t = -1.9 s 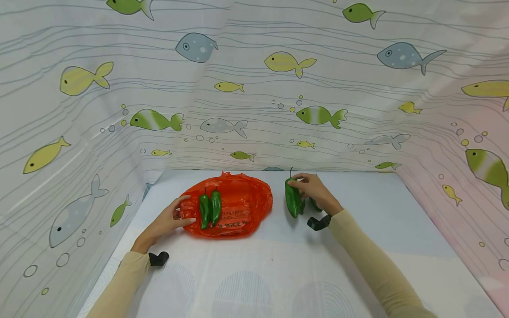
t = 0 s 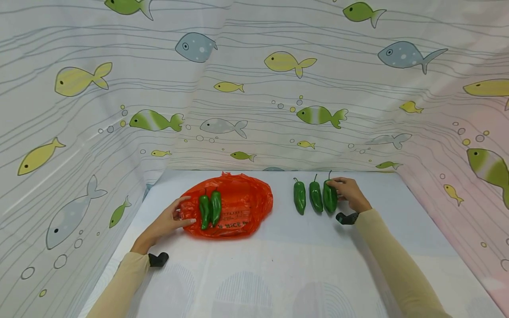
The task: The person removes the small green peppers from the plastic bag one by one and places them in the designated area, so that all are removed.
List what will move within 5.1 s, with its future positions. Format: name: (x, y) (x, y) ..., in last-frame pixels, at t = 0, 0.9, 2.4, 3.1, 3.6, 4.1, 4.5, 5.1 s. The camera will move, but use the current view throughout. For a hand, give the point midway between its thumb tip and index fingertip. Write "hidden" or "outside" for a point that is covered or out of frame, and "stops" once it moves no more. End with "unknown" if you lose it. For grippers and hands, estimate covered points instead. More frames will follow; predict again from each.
right hand: (326, 182) (327, 183) (296, 175) (269, 181) (249, 183) (233, 189) (225, 193) (215, 195)

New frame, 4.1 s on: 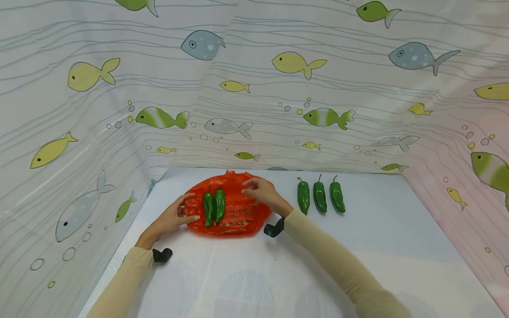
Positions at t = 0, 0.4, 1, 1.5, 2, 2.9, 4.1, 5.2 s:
small green pepper: (220, 205) (220, 205) (220, 205) (220, 207) (220, 207) (226, 210) (237, 215) (246, 205)
right hand: (237, 190) (230, 193) (219, 195) (217, 192) (217, 193) (217, 200) (225, 202) (238, 190)

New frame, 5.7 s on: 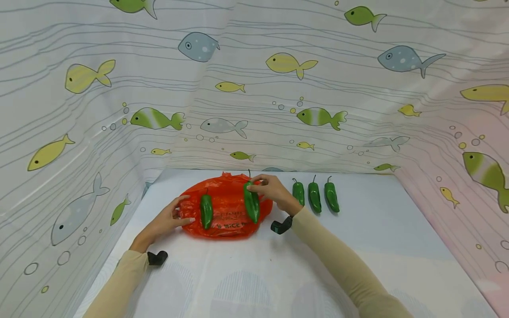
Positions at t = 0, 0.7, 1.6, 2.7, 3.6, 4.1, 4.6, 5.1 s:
small green pepper: (251, 202) (269, 200) (292, 197) (327, 195) (346, 196) stops
right hand: (244, 186) (262, 184) (289, 181) (327, 180) (344, 182) (342, 183) (343, 185) (348, 181)

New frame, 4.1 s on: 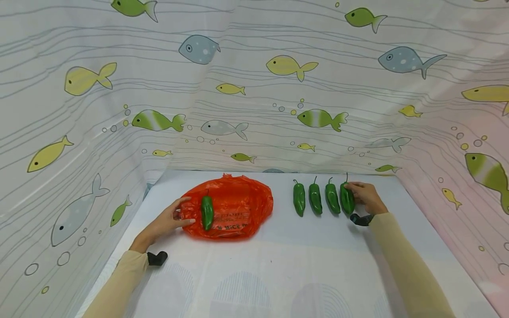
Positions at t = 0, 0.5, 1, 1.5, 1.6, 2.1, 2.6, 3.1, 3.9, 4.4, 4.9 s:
right hand: (343, 185) (344, 186) (349, 182) (334, 176) (329, 176) (306, 177) (284, 178) (263, 182) (236, 190) (223, 198) (210, 202)

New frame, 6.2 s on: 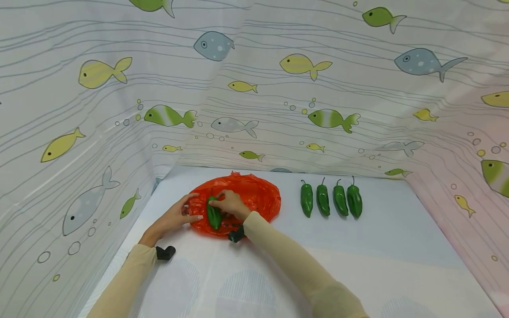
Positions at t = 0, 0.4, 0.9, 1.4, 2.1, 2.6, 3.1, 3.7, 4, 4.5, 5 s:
small green pepper: (214, 214) (214, 215) (216, 218) (219, 218) (222, 215) (230, 214) (237, 216) (244, 211) (249, 207) (259, 206) (268, 203)
right hand: (207, 202) (206, 204) (205, 209) (208, 209) (214, 202) (222, 200) (228, 202) (235, 195) (241, 191) (251, 189) (261, 187)

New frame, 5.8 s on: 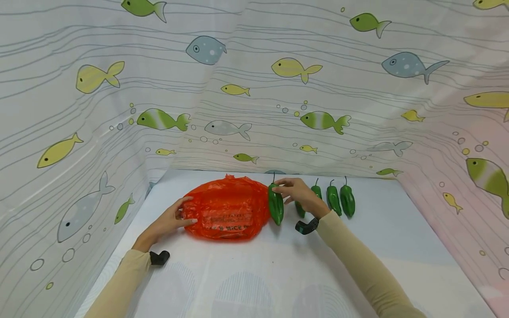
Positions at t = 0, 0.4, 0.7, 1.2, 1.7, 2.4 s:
small green pepper: (276, 204) (285, 204) (294, 203) (306, 203) (321, 202) (340, 201)
right hand: (269, 188) (278, 188) (288, 187) (303, 186) (317, 186) (337, 186)

